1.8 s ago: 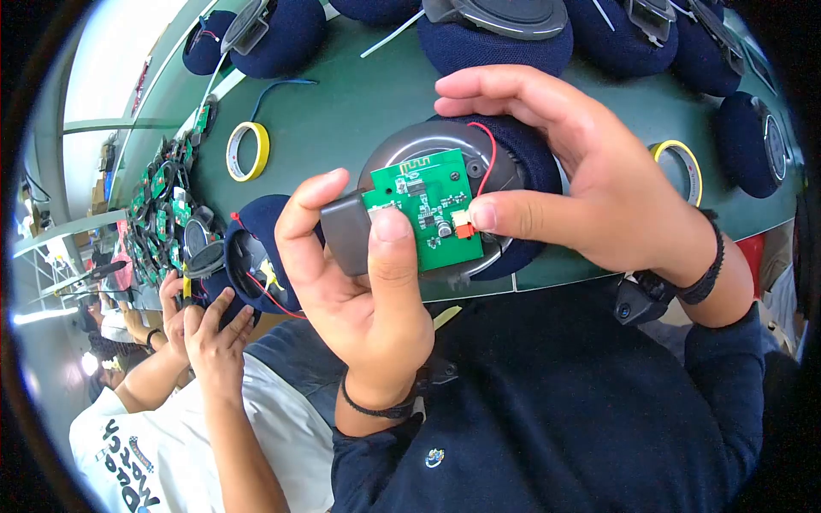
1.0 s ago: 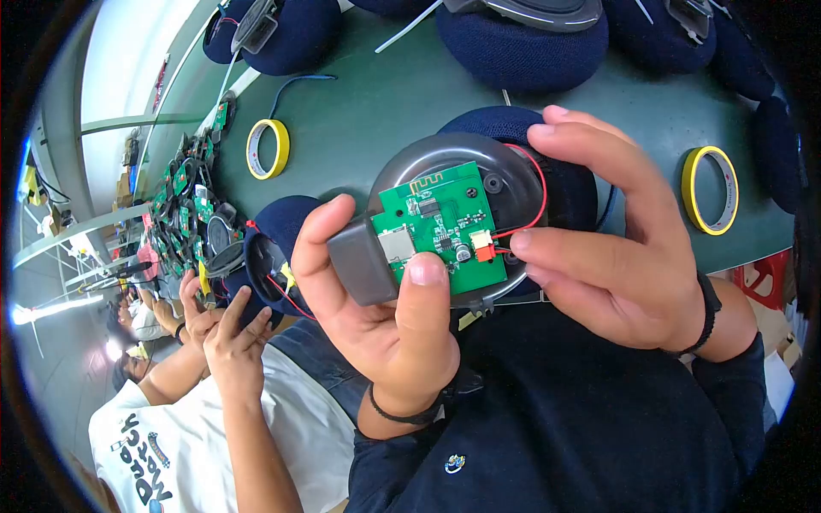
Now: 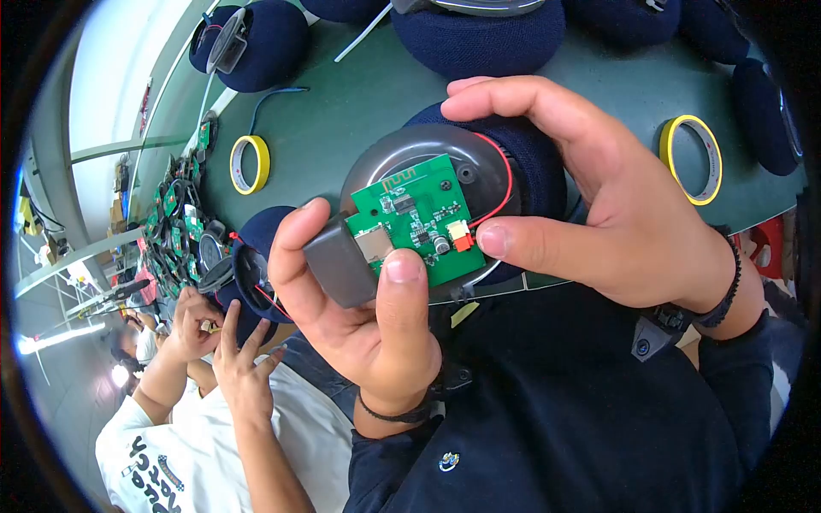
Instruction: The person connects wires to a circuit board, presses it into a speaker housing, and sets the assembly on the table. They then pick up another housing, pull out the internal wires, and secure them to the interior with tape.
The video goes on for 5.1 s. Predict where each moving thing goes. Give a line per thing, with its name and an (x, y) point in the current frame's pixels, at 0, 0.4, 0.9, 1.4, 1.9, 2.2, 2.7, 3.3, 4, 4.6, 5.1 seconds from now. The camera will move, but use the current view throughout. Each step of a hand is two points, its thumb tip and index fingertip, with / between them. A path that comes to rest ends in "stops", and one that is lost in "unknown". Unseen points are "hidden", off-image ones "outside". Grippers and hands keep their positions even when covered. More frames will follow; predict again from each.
gray speaker cover with green circuit board: (417, 214) (412, 215) (416, 216) (419, 217) (430, 212) (427, 211) (392, 233) (453, 189) hidden hidden outside
navy fabric speaker housing: (494, 186) (494, 186) (494, 186) (494, 186) (494, 186) (494, 186) (470, 190) (480, 201) hidden outside outside
right hand: (496, 248)/(459, 116) (520, 241)/(515, 157) (527, 239)/(525, 217) (521, 238)/(521, 130) (495, 235)/(466, 96) (491, 204)/(460, 92) (527, 230)/(508, 197) (501, 297)/(452, 128) unknown

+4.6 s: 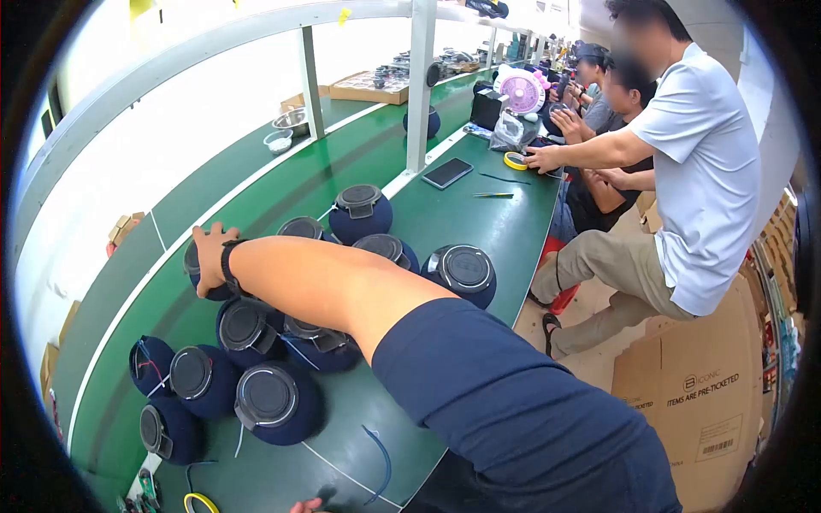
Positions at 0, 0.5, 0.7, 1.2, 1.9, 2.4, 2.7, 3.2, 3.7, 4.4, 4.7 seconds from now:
gray speaker cover with green circuit board: (196, 260) (206, 268) (206, 263) (217, 257) (238, 245) stops
navy fabric speaker housing: (212, 272) (219, 279) (218, 278) (289, 208) stops
navy fabric speaker housing: outside outside outside outside outside outside outside outside (306, 502) (317, 483) (319, 482)
left hand: outside/(293, 502) outside/(303, 502) outside/(306, 502) (319, 508)/(313, 497) (321, 508)/(315, 496) outside outside outside outside outside unknown
right hand: (205, 299)/(201, 234) (211, 300)/(210, 251) (211, 296)/(213, 277) (185, 264)/(192, 269) (382, 491)/(398, 490) (394, 508)/(381, 503) (393, 485)/(370, 476) (374, 443)/(362, 437) (370, 509)/(319, 500) (369, 507)/(336, 498) outside/(332, 499)

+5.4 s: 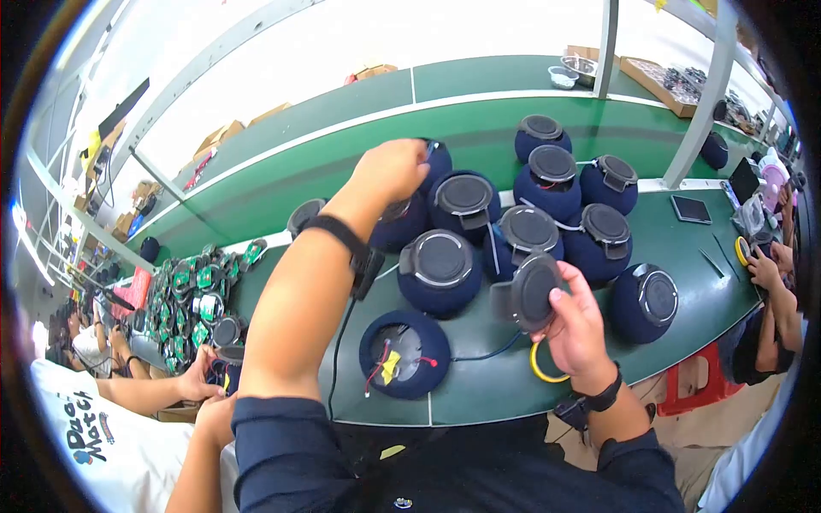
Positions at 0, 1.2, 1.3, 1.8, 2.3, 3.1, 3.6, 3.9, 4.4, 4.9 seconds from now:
gray speaker cover with green circuit board: (532, 292) (523, 297) (525, 297) (529, 303) (525, 308) (511, 316) (484, 359) (453, 412) (388, 408) (338, 402)
navy fabric speaker housing: (427, 164) (430, 155) (427, 144) (316, 169) (343, 269) (356, 270) stops
left hand: (427, 172)/(419, 159) (423, 137)/(419, 142) (419, 122)/(418, 128) (324, 126)/(299, 138) (328, 268)/(311, 250) (333, 273)/(323, 262) (442, 390)/(413, 337) (422, 447)/(398, 392) (380, 436)/(387, 401) (320, 413)/(330, 393)
right hand: (553, 289)/(550, 263) (543, 298)/(542, 271) (545, 299)/(543, 271) (548, 305)/(548, 269) (544, 306)/(537, 274) (530, 314)/(522, 278) (509, 365)/(507, 321) (478, 427)/(472, 422) (434, 434)/(411, 433) (442, 366)/(415, 354)

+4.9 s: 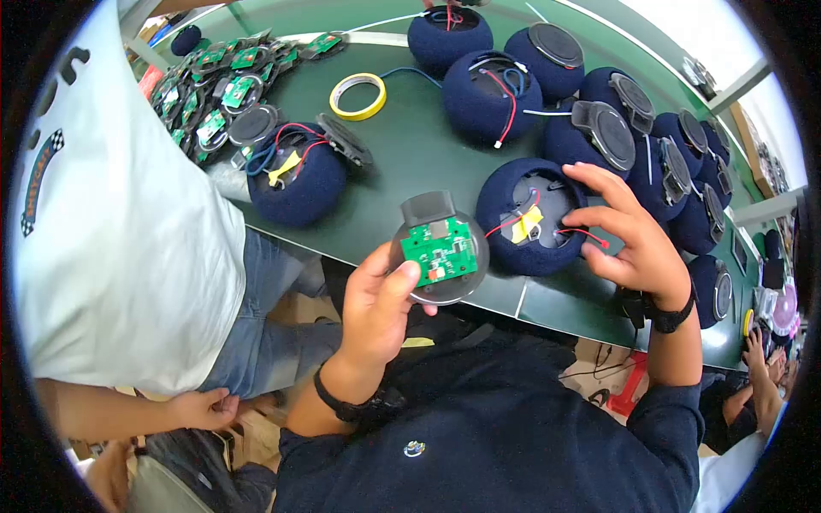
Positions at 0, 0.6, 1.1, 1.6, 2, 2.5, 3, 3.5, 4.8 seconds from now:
navy fabric speaker housing: (532, 217) (546, 238) (540, 235) (548, 232) stops
gray speaker cover with green circuit board: (439, 254) (434, 248) (437, 247) (460, 221) (485, 199) (498, 201) (514, 206) (502, 202) (546, 216)
left hand: (406, 265)/(425, 237) (433, 272)/(410, 216) (438, 263)/(417, 211) (463, 238)/(426, 179) (493, 212)/(441, 153) (506, 229)/(450, 150) (520, 236)/(466, 149) (513, 232)/(456, 145) (546, 246)/(525, 138)
right hand: (589, 252)/(572, 224) (583, 275)/(590, 258) (545, 228)/(541, 210) (574, 186)/(580, 175) (581, 280)/(568, 266) (547, 243)/(547, 229) (550, 249)/(556, 240) (549, 244)/(550, 236) (551, 269)/(558, 254)

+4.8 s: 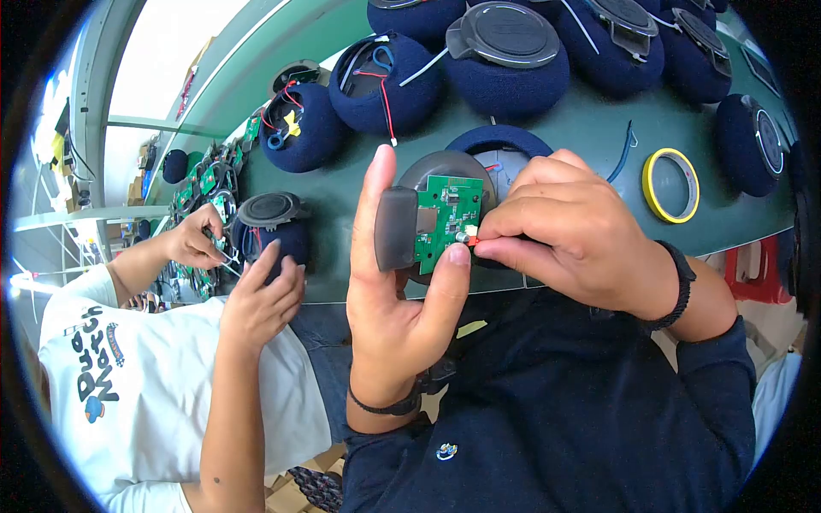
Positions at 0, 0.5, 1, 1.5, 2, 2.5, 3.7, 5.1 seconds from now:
gray speaker cover with green circuit board: (439, 215) (452, 213) (444, 213) (434, 215) (438, 221) (443, 246) (436, 243) (437, 232)
left hand: (460, 244)/(366, 154) (469, 243)/(390, 143) (463, 246)/(386, 161) (455, 245)/(374, 167) (452, 245)/(375, 170) (462, 277)/(391, 207) (443, 275)/(384, 222) (448, 264)/(383, 206)
right hand: (492, 257)/(494, 236) (499, 253)/(500, 230) (500, 247)/(498, 226) (499, 246)/(501, 220) (491, 246)/(503, 195) (508, 201)/(490, 158) (454, 157)/(438, 153) (489, 233)/(492, 215)

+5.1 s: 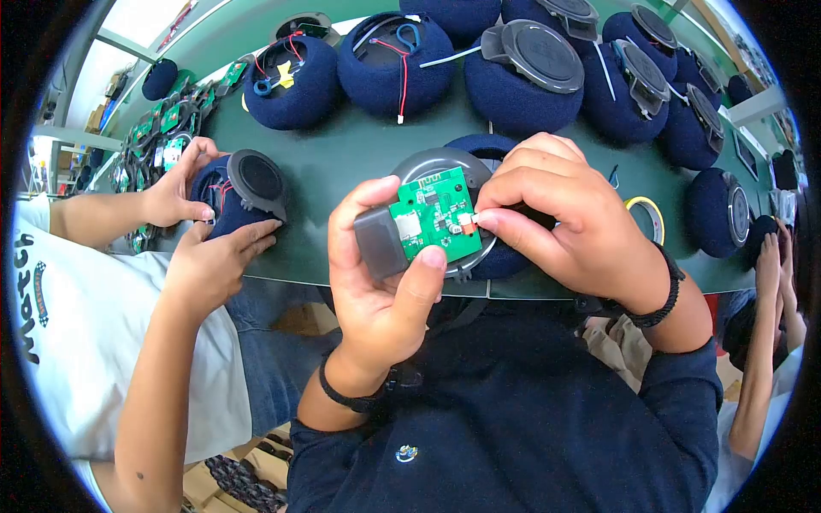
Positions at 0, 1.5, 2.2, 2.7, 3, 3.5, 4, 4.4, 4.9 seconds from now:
gray speaker cover with green circuit board: (434, 215) (449, 212) (453, 210) (456, 205) (452, 207) (455, 205) (470, 199) (467, 197) (478, 192)
left hand: (438, 251)/(379, 176) (452, 242)/(405, 163) (451, 245)/(407, 162) (456, 237)/(401, 155) (450, 238)/(395, 159) (453, 240)/(394, 156) (469, 244)/(407, 149) (462, 245)/(404, 144) (479, 232)/(424, 133)
right hand: (487, 228)/(494, 212) (486, 230)/(483, 181) (511, 230)/(509, 211) (506, 222)/(519, 163) (502, 224)/(519, 169) (503, 230)/(519, 171) (526, 227)/(530, 212) (518, 223)/(527, 209) (521, 225)/(526, 206)

